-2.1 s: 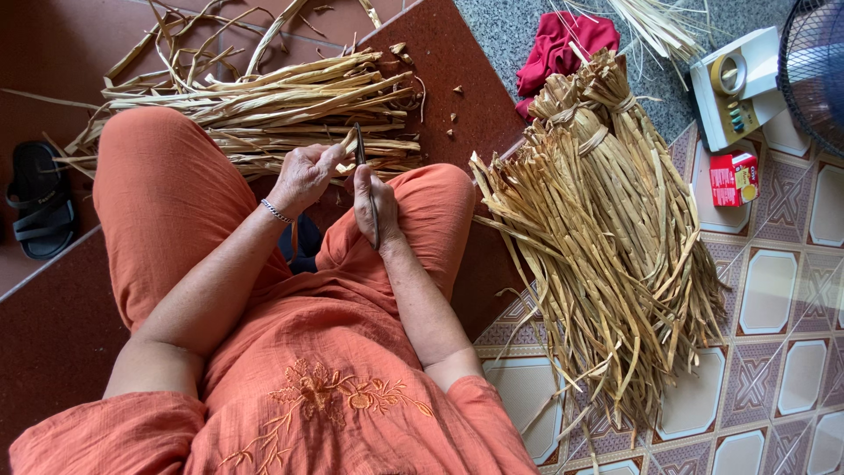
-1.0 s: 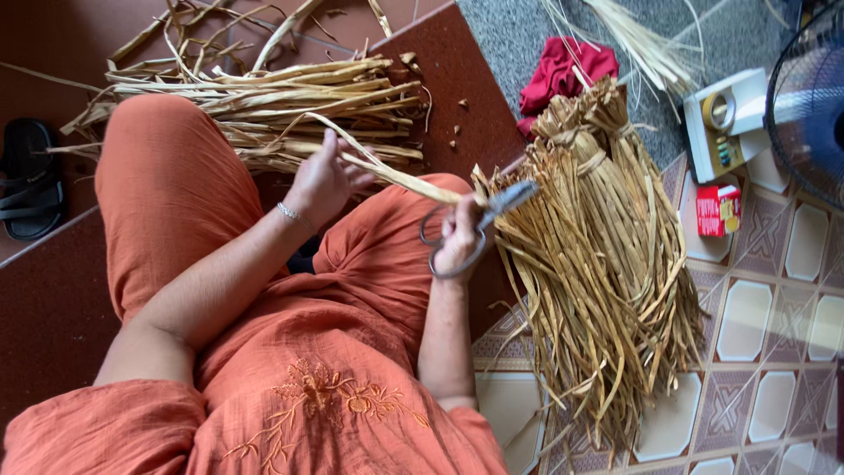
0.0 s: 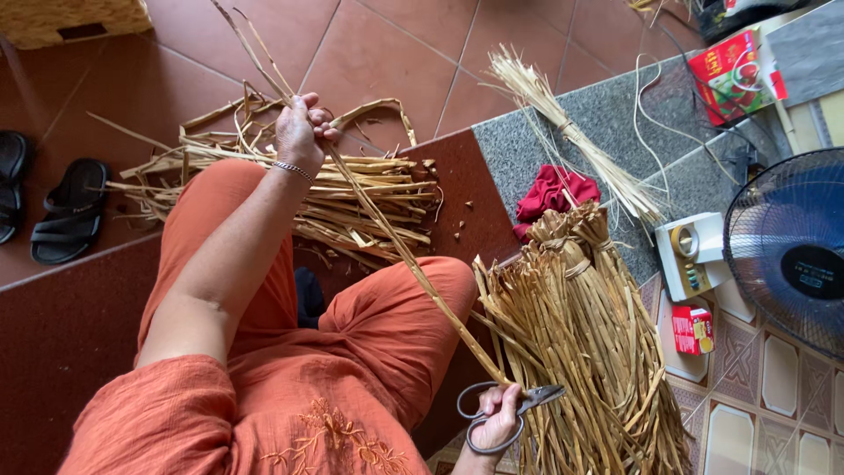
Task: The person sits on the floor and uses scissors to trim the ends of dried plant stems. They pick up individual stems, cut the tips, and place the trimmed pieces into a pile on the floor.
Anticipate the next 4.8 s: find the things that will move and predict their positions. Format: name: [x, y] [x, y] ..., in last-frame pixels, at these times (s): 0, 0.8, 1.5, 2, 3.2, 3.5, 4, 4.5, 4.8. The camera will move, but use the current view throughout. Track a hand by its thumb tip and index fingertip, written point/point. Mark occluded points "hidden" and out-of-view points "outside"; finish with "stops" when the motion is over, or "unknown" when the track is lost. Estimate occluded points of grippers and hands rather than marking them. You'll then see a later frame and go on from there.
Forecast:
metal scissors: [514, 408] [527, 405] [409, 233] [401, 229] [388, 240] [394, 238] [399, 236] stops
pair of thin dried stems: [376, 218] [342, 229] [310, 246] [305, 257] [296, 258] [296, 255] [286, 258] [306, 250] [321, 264]
left hand: [298, 84]/[316, 89] [355, 104]/[362, 110] [358, 171]/[362, 176] [361, 183]/[364, 189] [363, 203]/[363, 203] [368, 200]/[367, 208] [365, 215]/[366, 219] [371, 200]/[378, 191] [390, 220]/[394, 190]
right hand: [521, 385]/[501, 396] [528, 367]/[525, 372] [422, 203]/[390, 207] [397, 216]/[386, 204] [383, 222]/[373, 212] [393, 219]/[377, 215] [400, 216]/[384, 201] [392, 216]/[387, 216] [391, 217]/[387, 226]

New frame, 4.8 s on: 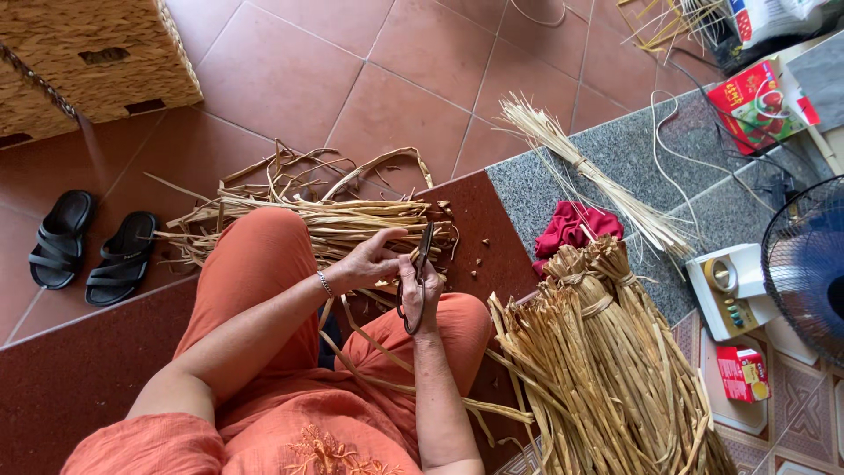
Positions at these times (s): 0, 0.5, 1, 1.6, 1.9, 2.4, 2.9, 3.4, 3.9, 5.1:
metal scissors: [418, 274] [592, 313] outside outside outside [560, 379] [582, 380] [500, 332] [484, 296] [410, 308]
pair of thin dried stems: [340, 303] [404, 300] [608, 384] [611, 423] [586, 430] hidden hidden hidden hidden hidden
pair of broad dried stems: hidden hidden hidden hidden hidden hidden [346, 226] [385, 237] [388, 296] [363, 301]
left hand: [405, 260]/[409, 231] [414, 301]/[410, 318] [402, 278]/[400, 277] [499, 302]/[501, 297] [527, 319]/[544, 327] [468, 247]/[478, 233] [380, 240]/[377, 222] [407, 234]/[400, 225] [407, 300]/[406, 297] [400, 260]/[400, 256]
right hand: [406, 257]/[402, 265] [582, 289]/[568, 293] outside outside outside [547, 365]/[559, 363] [568, 365]/[589, 367] [500, 320]/[486, 313] [470, 279]/[471, 275] [403, 296]/[409, 275]

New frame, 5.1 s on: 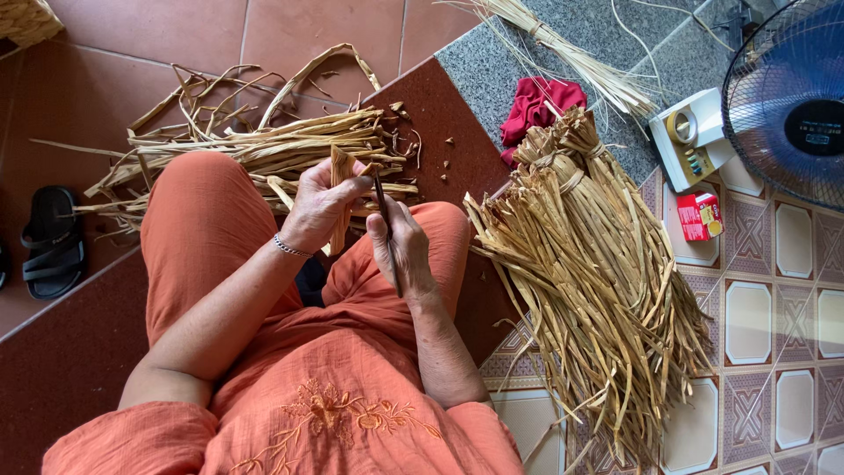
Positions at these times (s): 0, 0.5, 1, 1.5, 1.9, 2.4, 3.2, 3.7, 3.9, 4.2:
metal scissors: [386, 227] [387, 230] [410, 220] [425, 217] [420, 218] [424, 216] [481, 222] [563, 306] [579, 337] [594, 367]
pair of broad dried stems: [335, 231] [339, 232] [332, 235] [323, 221] [320, 218] [325, 219] [340, 216] [418, 219] [447, 234] [468, 246]
left hand: [364, 179]/[362, 175] [367, 185]/[367, 185] [377, 201]/[374, 191] [374, 191]/[386, 186] [390, 205]/[392, 196] [395, 207]/[393, 206] [379, 209]/[399, 215] [290, 133]/[307, 134] [288, 125]/[303, 126] [297, 88]/[310, 91]
right hand: [375, 216]/[377, 193] [378, 217]/[373, 214] [394, 205]/[389, 208] [411, 197]/[407, 202] [406, 201]/[398, 206] [406, 200]/[402, 204] [473, 199]/[459, 208] [565, 278]/[552, 287] unknown

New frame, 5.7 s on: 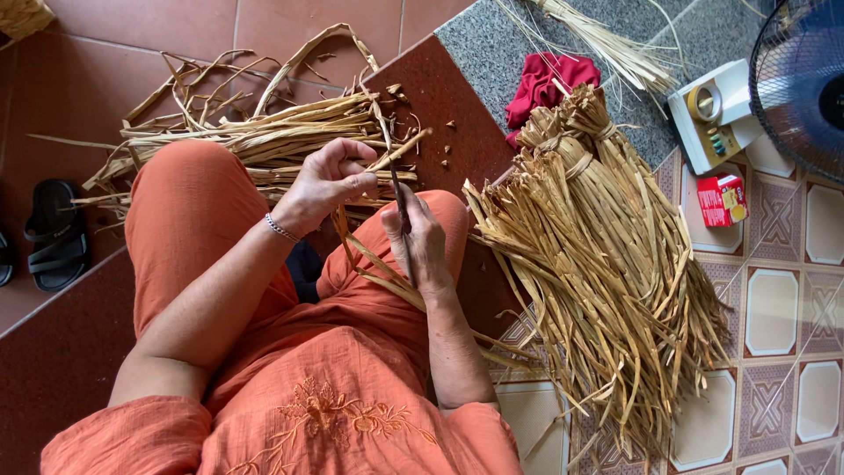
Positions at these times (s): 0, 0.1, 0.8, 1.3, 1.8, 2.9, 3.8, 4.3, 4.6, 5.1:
metal scissors: [402, 218] [403, 217] [407, 223] [402, 213] [406, 216] [579, 224] outside [683, 384] [533, 277] [414, 203]
pair of broad dried stems: [350, 248] [352, 246] [347, 247] [348, 254] [348, 256] [400, 254] [586, 319] [583, 292] hidden hidden
left hand: [368, 176]/[370, 157] [371, 181]/[371, 162] [351, 157]/[356, 156] [331, 172]/[340, 177] [342, 177]/[350, 179] [387, 265]/[391, 266] [459, 205]/[465, 194] [516, 214]/[553, 214] [465, 161]/[478, 142] [326, 143]/[311, 110]
right hand: [387, 212]/[397, 182] [387, 212]/[403, 184] [424, 212]/[385, 202] [428, 206]/[377, 195] [425, 210]/[383, 213] [558, 198]/[548, 211] outside [672, 361]/[675, 360] [529, 263]/[520, 254] [412, 191]/[401, 184]

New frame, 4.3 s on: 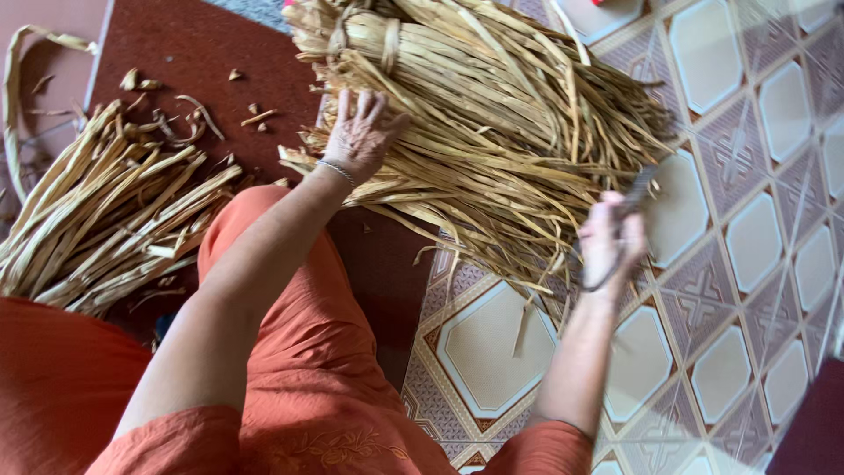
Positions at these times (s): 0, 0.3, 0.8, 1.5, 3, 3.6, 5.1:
metal scissors: [622, 218] [420, 206] [247, 209] [256, 180] [206, 219] [178, 239] [195, 240]
small bunch of dried stems: hidden hidden hidden hidden [171, 273] [155, 296] [160, 286]
left hand: [379, 134]/[416, 108] [270, 122]/[260, 93] [123, 195]/[70, 171] [144, 189]/[131, 174] [164, 217]/[170, 214] [147, 234]/[146, 229] [151, 225]/[164, 235]
right hand: [603, 200]/[607, 195] [406, 194]/[395, 188] [234, 198]/[219, 197] [236, 172]/[225, 171] [160, 219]/[157, 211] [139, 264]/[139, 240] [157, 235]/[176, 241]

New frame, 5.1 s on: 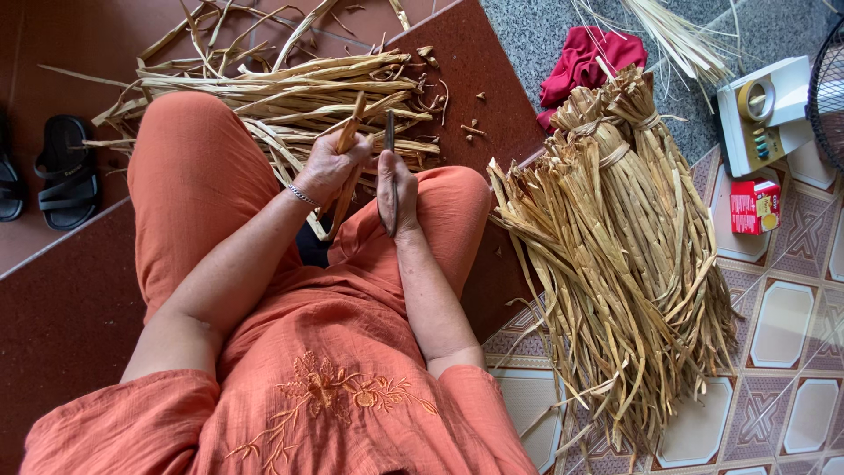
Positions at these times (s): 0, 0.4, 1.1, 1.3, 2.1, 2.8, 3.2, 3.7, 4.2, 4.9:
metal scissors: [390, 169] [395, 163] [416, 157] [413, 159] [395, 164] [406, 163] [384, 164] [384, 166] [393, 160] [499, 184]
small bunch of dried stems: [336, 178] [342, 186] [348, 186] [348, 183] [351, 184] [346, 193] [320, 181] [307, 184] [337, 189] [377, 143]
left hand: [373, 138]/[370, 150] [370, 166]/[371, 134] [373, 161]/[381, 157] [373, 153]/[379, 151] [366, 154]/[387, 127] [374, 148]/[385, 138] [352, 128]/[352, 125] [350, 136]/[353, 132] [365, 157]/[382, 132] [392, 198]/[396, 205]
right hand: [381, 147]/[374, 159] [370, 149]/[370, 147] [393, 142]/[396, 143] [389, 146]/[391, 143] [367, 159]/[371, 144] [374, 152]/[375, 137] [379, 140]/[366, 129] [383, 138]/[365, 154] [370, 143]/[370, 141] [496, 161]/[497, 152]

